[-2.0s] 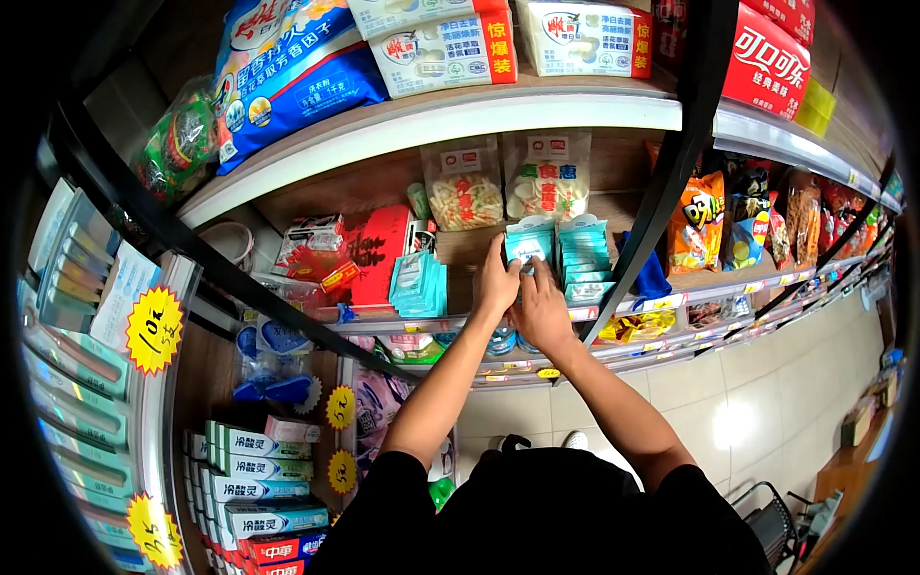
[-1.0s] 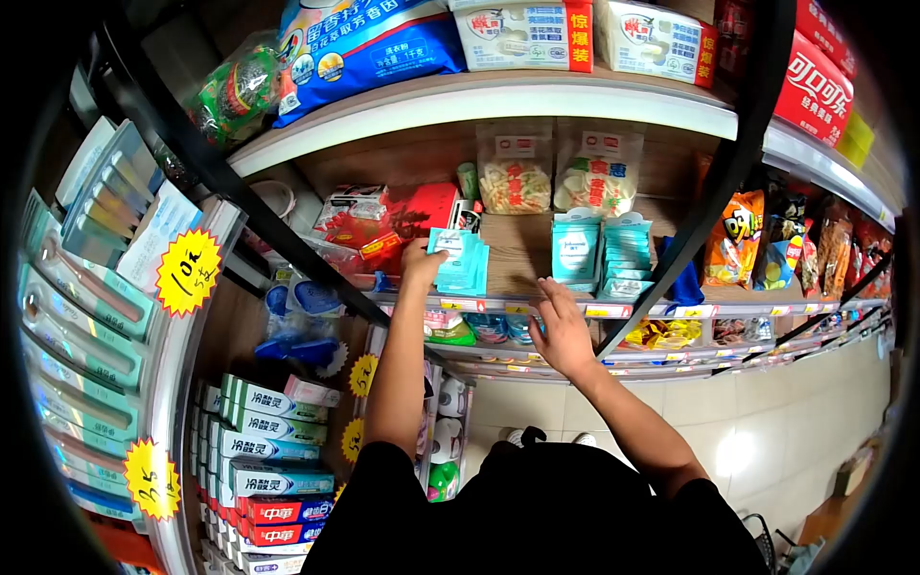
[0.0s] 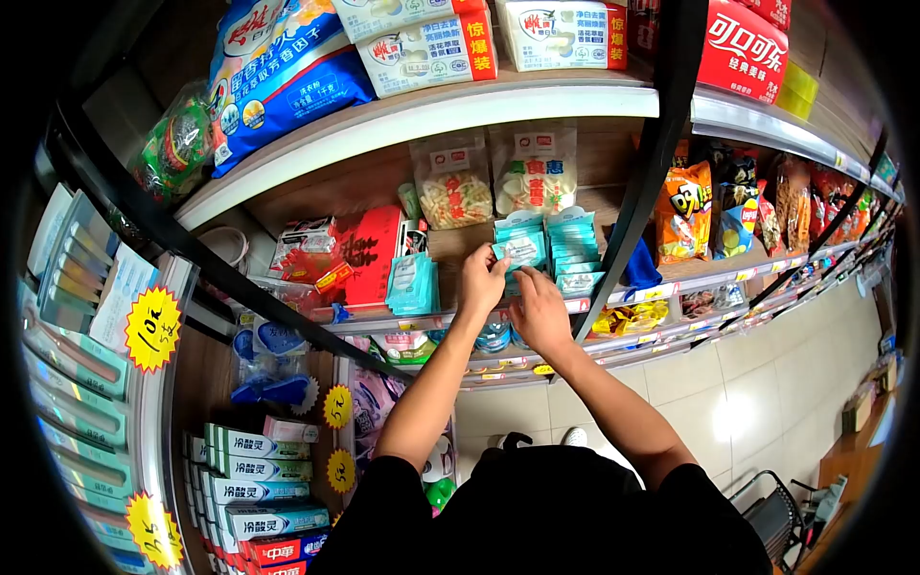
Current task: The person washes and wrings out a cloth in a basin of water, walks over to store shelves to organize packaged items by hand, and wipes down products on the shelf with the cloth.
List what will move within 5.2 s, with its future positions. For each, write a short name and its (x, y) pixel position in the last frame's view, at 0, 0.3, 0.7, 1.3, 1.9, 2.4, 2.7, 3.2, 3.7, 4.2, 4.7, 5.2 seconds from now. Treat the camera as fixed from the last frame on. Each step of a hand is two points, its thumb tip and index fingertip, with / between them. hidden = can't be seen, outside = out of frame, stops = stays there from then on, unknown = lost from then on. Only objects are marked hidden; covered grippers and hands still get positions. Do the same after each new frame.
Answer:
teal sachet: (407, 277) (407, 277) (407, 277) (407, 277) (404, 275) (480, 252) (527, 256) stops
left hand: (510, 260)/(501, 259) (509, 266)/(498, 261) (515, 265)/(495, 249) (449, 273)/(437, 265) (404, 276)/(381, 263) (471, 259)/(465, 251) (513, 259)/(505, 251) (514, 263)/(503, 258) (514, 264)/(495, 250) (470, 269)/(455, 262) (411, 282)/(388, 268) (417, 273)/(411, 265)
right hand: (516, 304)/(520, 273) (513, 304)/(517, 277) (508, 300)/(516, 277) (507, 300)/(516, 284) (500, 313)/(507, 295) (512, 316)/(519, 295) (515, 311)/(519, 280) (513, 308)/(518, 278) (512, 304)/(517, 281) (513, 306)/(517, 282) (500, 317)/(503, 297) (509, 317)/(512, 298)

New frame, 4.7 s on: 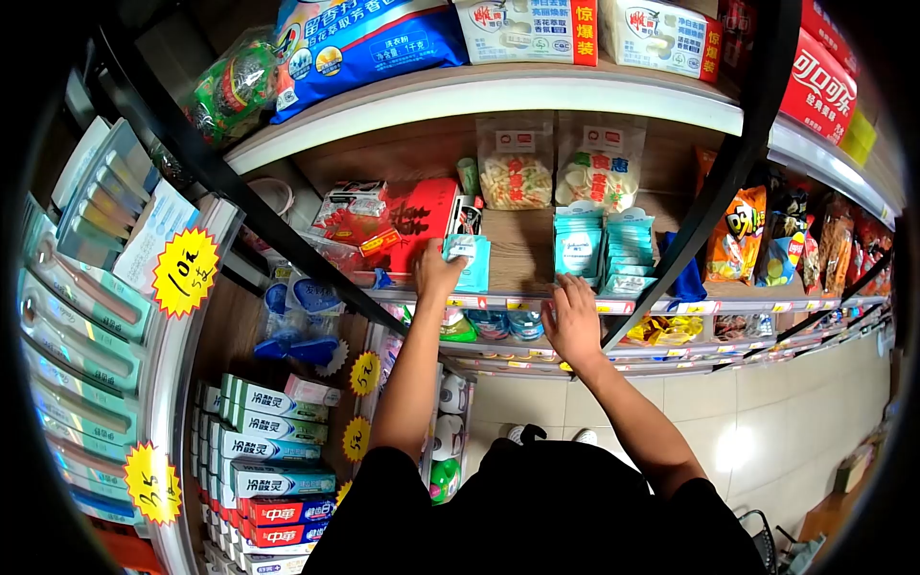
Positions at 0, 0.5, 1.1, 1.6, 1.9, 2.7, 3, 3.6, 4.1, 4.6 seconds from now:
teal sachet: (461, 256) (475, 247) (579, 240) (583, 248) (581, 250) (580, 254) (580, 254) (580, 254) hidden hidden
teal sachet: hidden hidden (465, 262) (465, 262) (465, 262) (465, 262) (463, 261) (467, 254) (579, 249) (585, 257)
left hand: (461, 257)/(438, 240) (470, 250)/(465, 241) (566, 246)/(561, 238) (566, 252)/(554, 247) (567, 256)/(551, 246) (533, 262)/(523, 250) (463, 265)/(441, 250) (469, 264)/(458, 253) (572, 255)/(564, 245) (575, 263)/(561, 259)
right hand: (548, 307)/(554, 287) (558, 308)/(564, 289) (566, 301)/(573, 271) (562, 301)/(572, 271) (560, 297)/(571, 273) (560, 301)/(570, 277) (561, 309)/(570, 285) (562, 315)/(567, 294) (565, 309)/(573, 284) (563, 304)/(574, 274)

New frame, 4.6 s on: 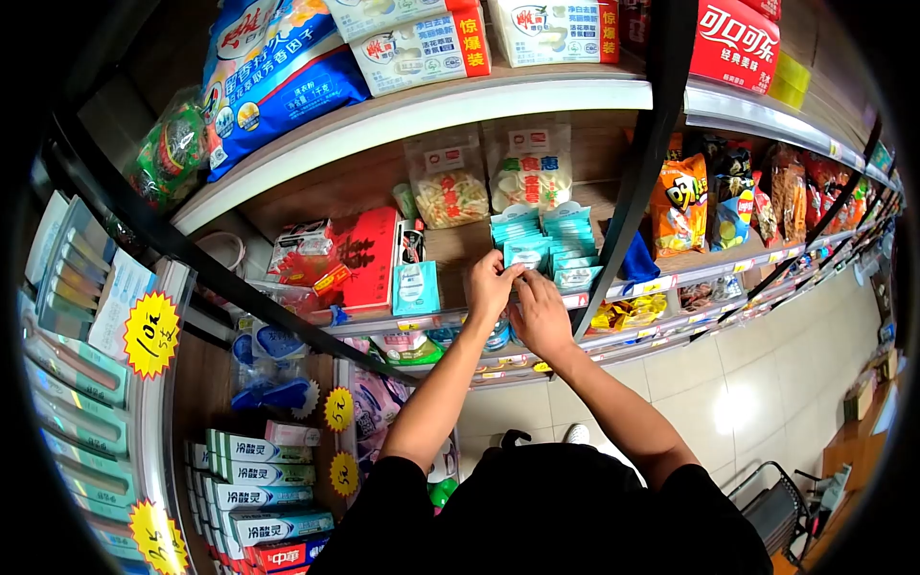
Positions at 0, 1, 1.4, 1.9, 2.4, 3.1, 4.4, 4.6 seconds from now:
teal sachet: (526, 259) (499, 258) (500, 281) (520, 258) stops
teal sachet: (414, 287) (414, 287) (414, 287) (414, 287) (414, 287) (414, 287) (406, 272) (447, 273)
left hand: (519, 267)/(505, 266) (488, 270)/(482, 262) (491, 287)/(481, 260) (507, 255)/(499, 256) (515, 261)/(503, 263) (508, 266)/(489, 259) (411, 281)/(403, 273) (446, 277)/(440, 266)
right hand: (513, 309)/(518, 278) (524, 281)/(523, 276) (525, 291)/(523, 280) (527, 307)/(529, 280) (515, 308)/(521, 277) (512, 309)/(516, 276) (513, 326)/(514, 302) (508, 328)/(509, 307)

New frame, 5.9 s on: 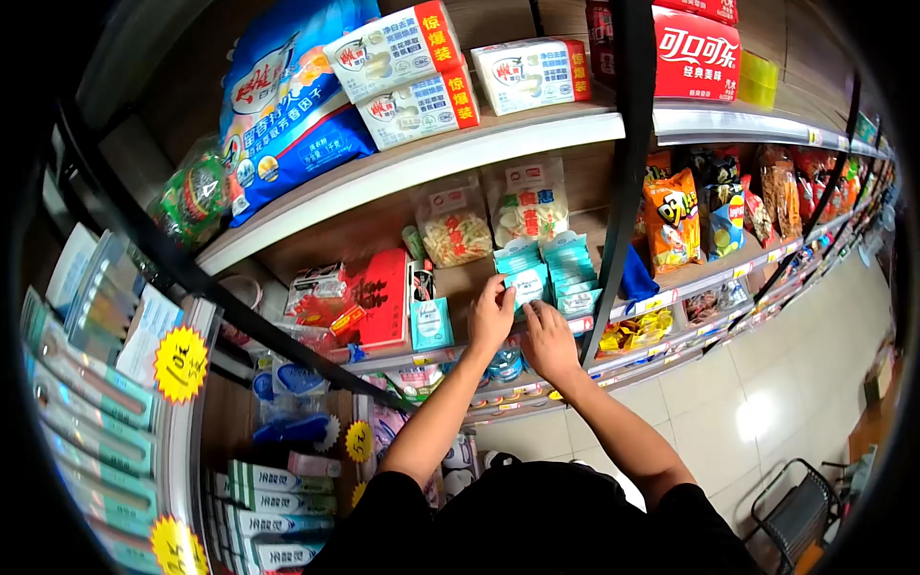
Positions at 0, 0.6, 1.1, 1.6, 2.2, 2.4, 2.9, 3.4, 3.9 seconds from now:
teal sachet: (430, 323) (430, 323) (430, 323) (431, 320) (440, 321) (441, 321) (445, 306) (522, 285) (524, 286)
left hand: (514, 289)/(506, 282) (511, 297)/(505, 279) (509, 298)/(500, 278) (439, 330)/(419, 313) (432, 322)/(414, 310) (444, 325)/(413, 309) (443, 308)/(439, 300) (510, 285)/(505, 277) (514, 292)/(503, 280)

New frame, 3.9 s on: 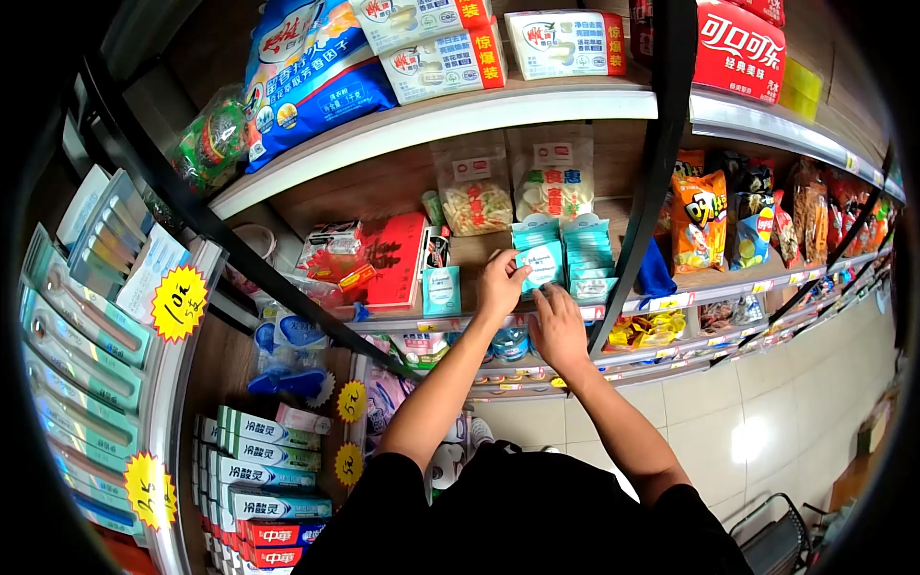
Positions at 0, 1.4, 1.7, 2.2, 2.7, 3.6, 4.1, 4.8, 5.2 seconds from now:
teal sachet: (441, 290) (441, 290) (442, 289) (451, 286) (521, 272) (539, 271) stops
left hand: (528, 269)/(519, 255) (497, 274)/(481, 267) (442, 291)/(421, 275) (449, 284)/(441, 272) (519, 272)/(511, 265) (536, 276)/(528, 262) (537, 274)/(530, 267) (538, 279)/(525, 259) (531, 295)/(505, 233)

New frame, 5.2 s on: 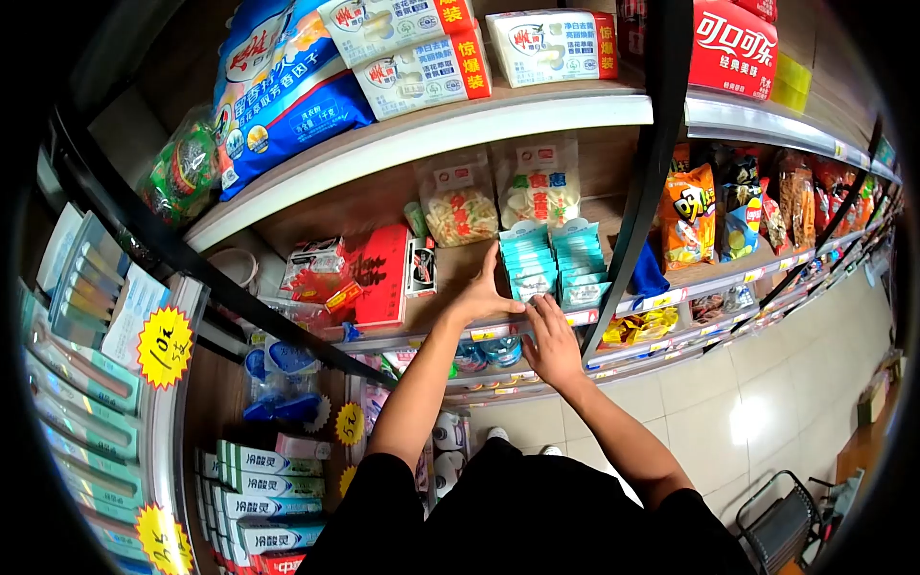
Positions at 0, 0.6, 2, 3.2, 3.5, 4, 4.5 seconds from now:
teal sachet display box: (529, 264) (522, 260) (561, 217) (565, 204) stops
left hand: (524, 305)/(492, 242) (519, 301)/(488, 230) (545, 242)/(534, 218) (542, 219)/(554, 220) (548, 227)/(563, 223) (537, 237)/(540, 227) (438, 227)/(425, 217)
right hand: (529, 340)/(532, 305) (528, 338)/(527, 315) (680, 262)/(676, 259) (592, 203)/(576, 216) (581, 216)/(565, 228) (604, 222)/(585, 225) (641, 295)/(635, 296)

